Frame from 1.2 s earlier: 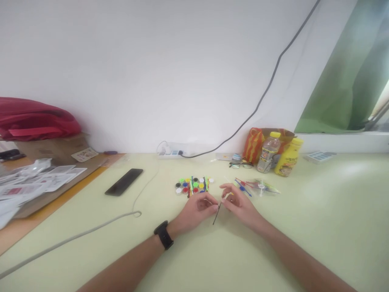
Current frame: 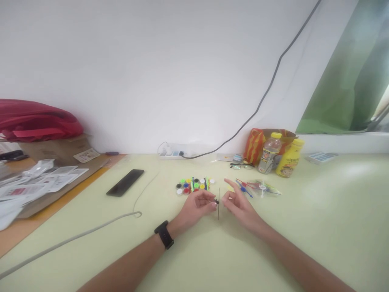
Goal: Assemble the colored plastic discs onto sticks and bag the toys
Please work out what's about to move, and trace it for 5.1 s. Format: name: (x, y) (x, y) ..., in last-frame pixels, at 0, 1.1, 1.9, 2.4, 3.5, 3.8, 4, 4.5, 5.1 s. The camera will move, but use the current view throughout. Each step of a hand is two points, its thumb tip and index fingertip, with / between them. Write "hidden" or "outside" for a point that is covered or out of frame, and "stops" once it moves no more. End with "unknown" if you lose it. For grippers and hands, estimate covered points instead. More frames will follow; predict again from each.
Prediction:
right hand: (224, 198)/(223, 183) (229, 190)/(231, 201) (226, 194)/(232, 217) (220, 203)/(220, 194) (223, 198)/(219, 190) (231, 189)/(236, 211) (225, 195)/(222, 198) (227, 191)/(230, 212) (219, 205)/(222, 209)

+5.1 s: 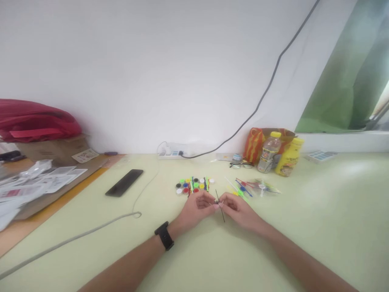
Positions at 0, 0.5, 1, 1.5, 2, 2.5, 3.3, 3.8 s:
black disc-and-stick toy: (219, 204) (224, 201) (226, 196) (226, 190) (228, 187) (230, 184) stops
yellow disc-and-stick toy: (235, 193) hidden hidden hidden hidden hidden hidden (238, 184)
left hand: (219, 208)/(215, 203) (215, 202)/(214, 197) (217, 205)/(216, 204) (216, 206)/(217, 207) (217, 207)/(217, 209) stops
right hand: (219, 204)/(222, 209) (227, 205)/(231, 208) (226, 208)/(222, 210) (225, 210)/(222, 205) (227, 206)/(224, 196) (229, 202)/(228, 190) stops

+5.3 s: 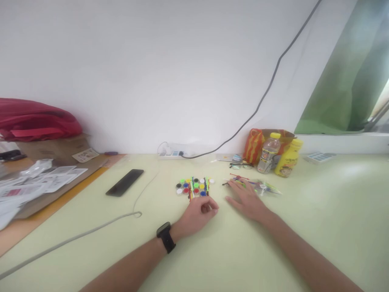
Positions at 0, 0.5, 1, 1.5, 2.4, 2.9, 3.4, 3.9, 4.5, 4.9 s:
black disc-and-stick toy: (229, 184) (232, 189) (233, 191) (235, 193) (238, 190) stops
white plastic stick: hidden hidden hidden hidden (217, 202) (216, 202) (217, 199) (217, 199) (217, 195) (216, 193)
left hand: (217, 211)/(217, 212) (218, 211)/(218, 213) (217, 211)/(218, 213) (218, 210)/(218, 208) (214, 203)/(217, 198) (213, 201)/(215, 203) (211, 198)/(209, 201) (213, 201)/(213, 203) (209, 198)/(206, 203) (208, 196)/(204, 202)
right hand: (229, 198)/(228, 183) (228, 198)/(230, 190) (227, 198)/(228, 191) (226, 197)/(225, 183) (220, 206)/(217, 210) (222, 203)/(222, 209) (223, 201)/(219, 201) (223, 201)/(221, 202) (229, 192)/(227, 196) (236, 188)/(236, 201)

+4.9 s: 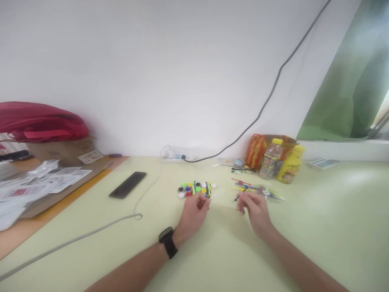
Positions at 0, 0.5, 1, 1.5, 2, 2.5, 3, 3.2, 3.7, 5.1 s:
white plastic stick: (219, 198) (222, 200) (218, 204) (212, 210) (219, 198) (218, 200) (216, 203) (216, 203) (217, 203) (218, 199)
right hand: (239, 193)/(238, 206) (238, 191)/(235, 199) (232, 198)/(228, 209) (222, 215)/(217, 218) (229, 199)/(224, 195) (233, 197)/(229, 205) (231, 203)/(228, 214) (231, 203)/(227, 213) (231, 204)/(228, 215) (232, 199)/(233, 214)

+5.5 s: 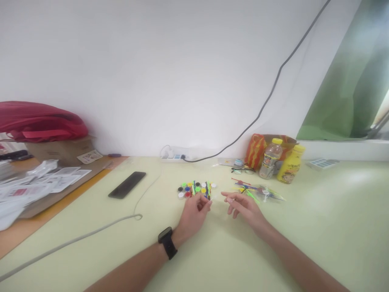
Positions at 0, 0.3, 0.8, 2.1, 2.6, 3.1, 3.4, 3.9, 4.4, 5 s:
white plastic stick: (217, 199) (217, 200) (220, 203) (220, 200) (218, 200) (219, 202) (220, 202) (220, 202) (219, 208) (219, 200)
left hand: (212, 202)/(208, 207) (213, 202)/(210, 208) (215, 205)/(214, 208) (217, 209)/(218, 208) (212, 201)/(213, 203) (212, 200)/(213, 201) (213, 201)/(214, 203) (215, 204)/(215, 206) (219, 210)/(218, 212) (213, 203)/(213, 200)
right hand: (229, 200)/(226, 204) (227, 202)/(222, 203) (226, 204)/(221, 202) (228, 202)/(223, 194) (227, 201)/(225, 197) (225, 202)/(226, 204) (225, 202)/(226, 204) (226, 202)/(225, 205) (224, 206)/(222, 209) (231, 200)/(229, 201)

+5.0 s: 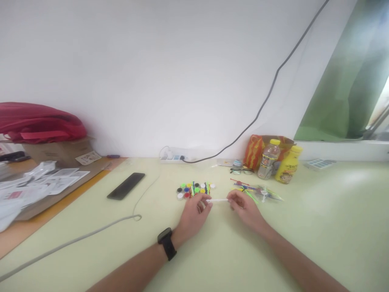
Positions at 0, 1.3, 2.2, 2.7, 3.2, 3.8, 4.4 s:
white plastic stick: (218, 200) (224, 197) (217, 211) (219, 214) (216, 210) stops
white plastic disc: (213, 186) (214, 194) (216, 215) stops
left hand: (212, 203)/(212, 200) (211, 208)/(213, 206) (217, 218)/(216, 214) (216, 217)/(216, 218) (214, 215)/(214, 214) (214, 215)/(215, 215) (217, 220)/(217, 212)
right hand: (230, 201)/(228, 202) (229, 199)/(237, 210) (221, 207)/(232, 219) (221, 206)/(231, 218) (221, 206)/(226, 214) (223, 208)/(228, 216) (223, 209)/(222, 207)

